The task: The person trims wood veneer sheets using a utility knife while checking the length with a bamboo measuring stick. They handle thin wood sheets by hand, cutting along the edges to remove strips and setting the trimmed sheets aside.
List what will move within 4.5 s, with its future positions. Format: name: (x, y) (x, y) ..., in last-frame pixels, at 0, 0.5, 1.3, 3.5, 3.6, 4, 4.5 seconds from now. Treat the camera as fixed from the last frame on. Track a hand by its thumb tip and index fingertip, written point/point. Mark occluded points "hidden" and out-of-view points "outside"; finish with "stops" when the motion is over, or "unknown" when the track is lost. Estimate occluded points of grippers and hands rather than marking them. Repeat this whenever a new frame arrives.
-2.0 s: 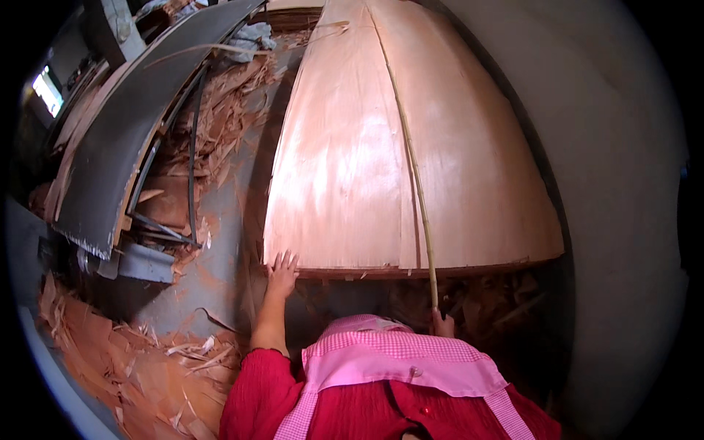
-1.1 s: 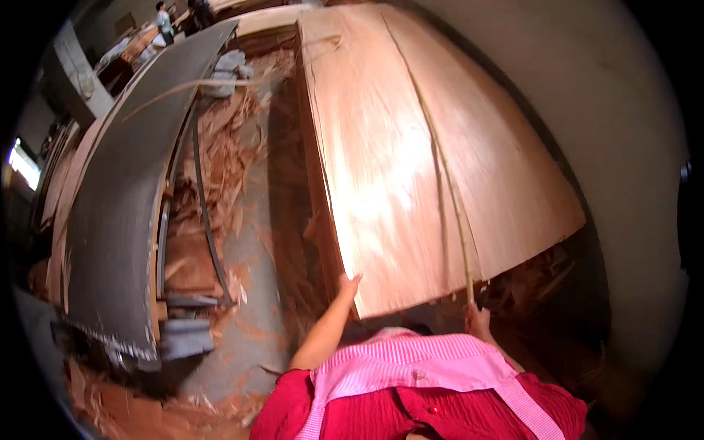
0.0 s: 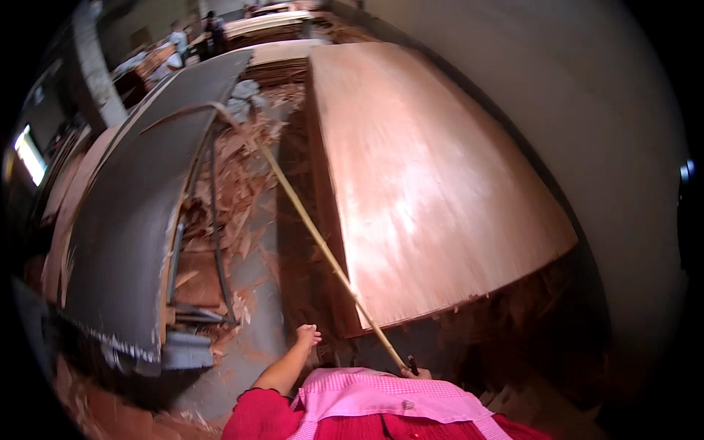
bamboo measuring stick: (319, 240) (276, 196) (99, 242) (83, 208) (79, 207) (63, 232) (43, 253)
black utility knife: (412, 365) (367, 353) (124, 291) (90, 278) (89, 276) (74, 276) (51, 282)
long wide veneer strip: hidden (114, 149) (114, 149) (87, 203) (62, 249) hidden (63, 373)
thin curved veneer strip: (209, 107) (205, 91) stops
left hand: (317, 325)/(317, 328) (251, 394)/(254, 393) (109, 388)/(107, 385) (43, 274)/(43, 272) unknown
right hand: (404, 370)/(405, 374) (352, 353)/(358, 364) (119, 297)/(125, 303) (89, 276)/(92, 283) (88, 275)/(92, 281) (71, 271)/(77, 275) (50, 281)/(52, 285)

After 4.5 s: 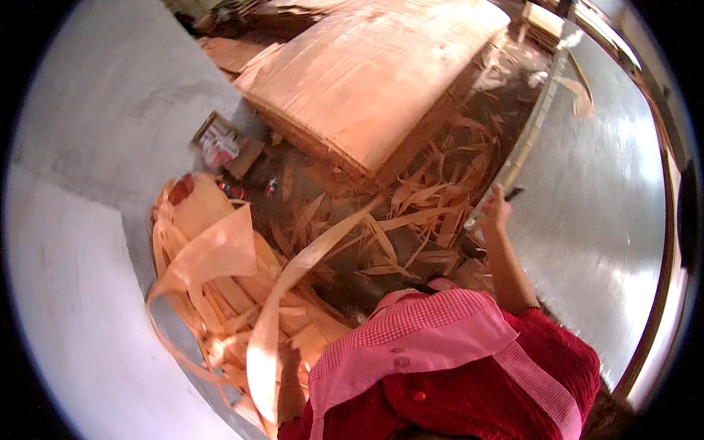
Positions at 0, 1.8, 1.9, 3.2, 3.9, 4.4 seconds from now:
bamboo measuring stick: (531, 137) hidden hidden hidden hidden (639, 271)
black utility knife: (512, 195) (286, 92) (287, 93) (518, 172) (605, 303) (606, 329)
wrinkled veneer sheet with folded corner: (380, 66) (370, 65) (373, 64) (467, 82) (562, 138) (575, 169)
left hand: (297, 350)/(292, 342) (294, 137)/(297, 127) (296, 133)/(300, 125) (334, 118)/(336, 114) (447, 154)/(452, 150) (480, 233)/(482, 227)
right hand: (498, 184)/(491, 191) (290, 94)/(292, 96) (290, 94)/(292, 95) (496, 171)/(495, 178) (593, 302)/(589, 308) (597, 329)/(593, 333)

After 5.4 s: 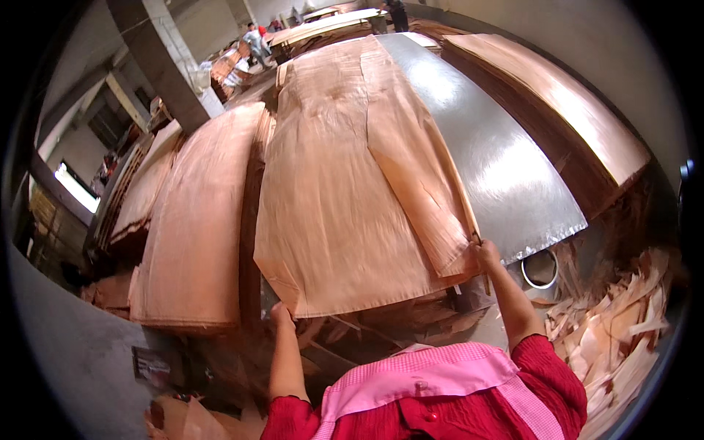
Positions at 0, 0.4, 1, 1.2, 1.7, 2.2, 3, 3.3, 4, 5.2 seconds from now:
bamboo measuring stick: (455, 176) (435, 161) (423, 165) (423, 165) (423, 165) (423, 165) (423, 165) (423, 165) (418, 145) (436, 134)
black utility knife: (477, 240) (436, 248) (452, 238) (443, 234) (551, 185) (560, 228) (560, 228) (549, 224) (479, 268) (510, 260)
wrinkled veneer sheet with folded corner: (347, 176) (317, 179) (324, 170) (340, 164) (406, 162) (418, 154) (406, 159) (366, 174) (346, 170) (359, 148)
left hand: (282, 305)/(285, 305) (288, 301)/(272, 298) (289, 305)/(269, 305) (300, 307)/(286, 312) (348, 293)/(343, 293) (344, 295)/(341, 295) (347, 289)/(347, 287) (338, 297)/(340, 300) (287, 287)/(280, 294) (243, 258)/(241, 252)
right hand: (472, 244)/(476, 246) (447, 251)/(456, 247) (453, 242)/(458, 240) (448, 239)/(448, 239) (541, 183)/(543, 183) (547, 231)/(552, 227) (552, 226)/(556, 223) (548, 226)/(548, 226) (483, 279)/(490, 266) (503, 255)/(499, 256)

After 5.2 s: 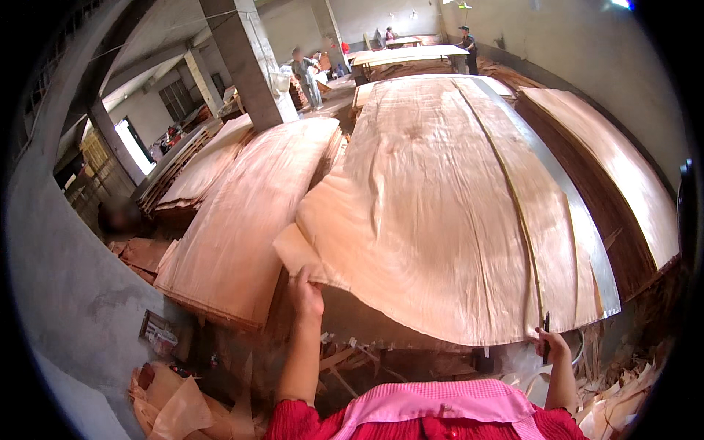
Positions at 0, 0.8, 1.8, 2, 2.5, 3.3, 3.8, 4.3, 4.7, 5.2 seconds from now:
black utility knife: (546, 335) (548, 326) (549, 322) (547, 316) (549, 320) (542, 316) (518, 301) (500, 358) (511, 353) (425, 291)
wrinkled veneer sheet with folded corner: (440, 198) (434, 217) (431, 213) (426, 215) (422, 249) (450, 258) (428, 279) (428, 281) (412, 283) (391, 288)
left hand: (303, 273)/(302, 266) (311, 323)/(307, 325) (312, 314)/(310, 314) (312, 312)/(311, 312) (306, 320)/(303, 319) (294, 319)/(289, 315) (291, 319)/(287, 314) (298, 308)/(294, 307) (299, 303)/(301, 301) (299, 304)/(305, 300)
right hand: (541, 330)/(537, 329) (541, 322)/(542, 325) (543, 319)/(543, 326) (540, 317)/(541, 323) (543, 317)/(542, 325) (538, 320)/(543, 317) (516, 309)/(521, 305) (492, 354)/(492, 354) (504, 352)/(506, 351) (431, 300)/(441, 291)

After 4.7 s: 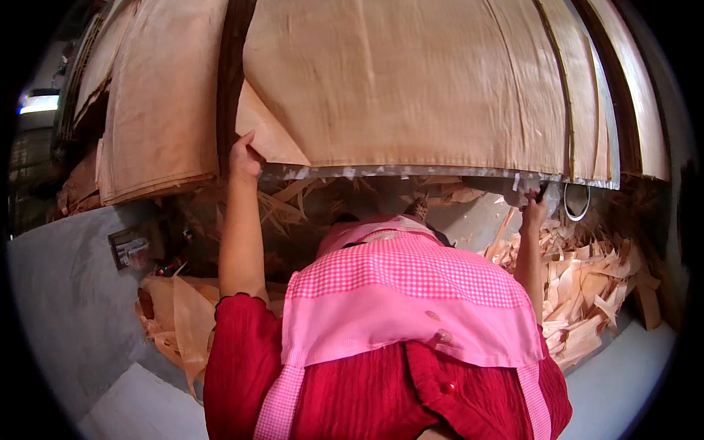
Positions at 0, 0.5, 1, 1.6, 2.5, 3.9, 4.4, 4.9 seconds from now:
black utility knife: (540, 194) (449, 92) (454, 97) (454, 97) (454, 97) (454, 97) (449, 79) (324, 94)
wrinkled veneer sheet with folded corner: (412, 77) (388, 84) (410, 35) (413, 3) (355, 38) outside outside outside
left hand: (254, 131)/(255, 127) (254, 133)/(260, 124) (220, 130)/(230, 123) (247, 123)/(240, 120) (262, 133)/(266, 130) (300, 137)/(284, 113) (311, 148)/(294, 119) (224, 139)/(233, 136)
right hand: (527, 186)/(527, 184) (452, 104)/(464, 94) (560, 196)/(562, 195) (565, 196)/(572, 202) (270, 110)/(264, 99) (453, 108)/(464, 91) (456, 87)/(463, 88) (356, 80)/(351, 89)

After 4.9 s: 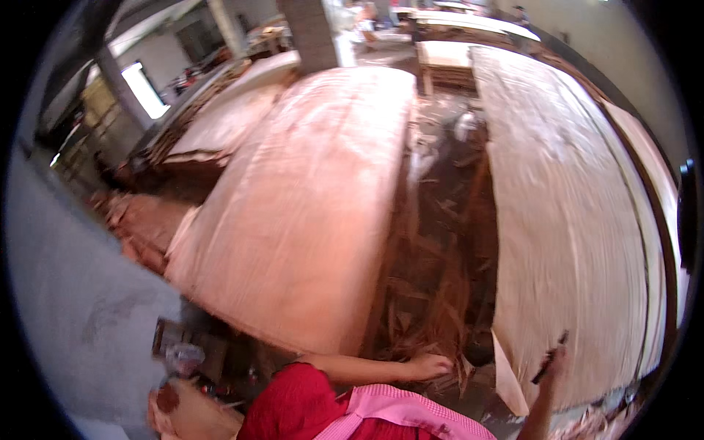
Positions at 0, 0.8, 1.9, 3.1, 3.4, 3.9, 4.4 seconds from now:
black utility knife: (550, 357) (513, 218) (478, 74) (468, 62) (472, 71) (478, 84) (486, 107)
left hand: (445, 372)/(448, 368) (372, 255)/(372, 255) (419, 93)/(419, 94) (461, 57)/(467, 57) (471, 66)/(475, 64) (473, 81)/(477, 79) (480, 96)/(486, 92)
right hand: (563, 344)/(556, 349) (517, 216)/(514, 216) (479, 80)/(480, 80) (470, 69)/(472, 67) (474, 80)/(476, 77) (477, 94)/(482, 92) (486, 119)/(491, 114)

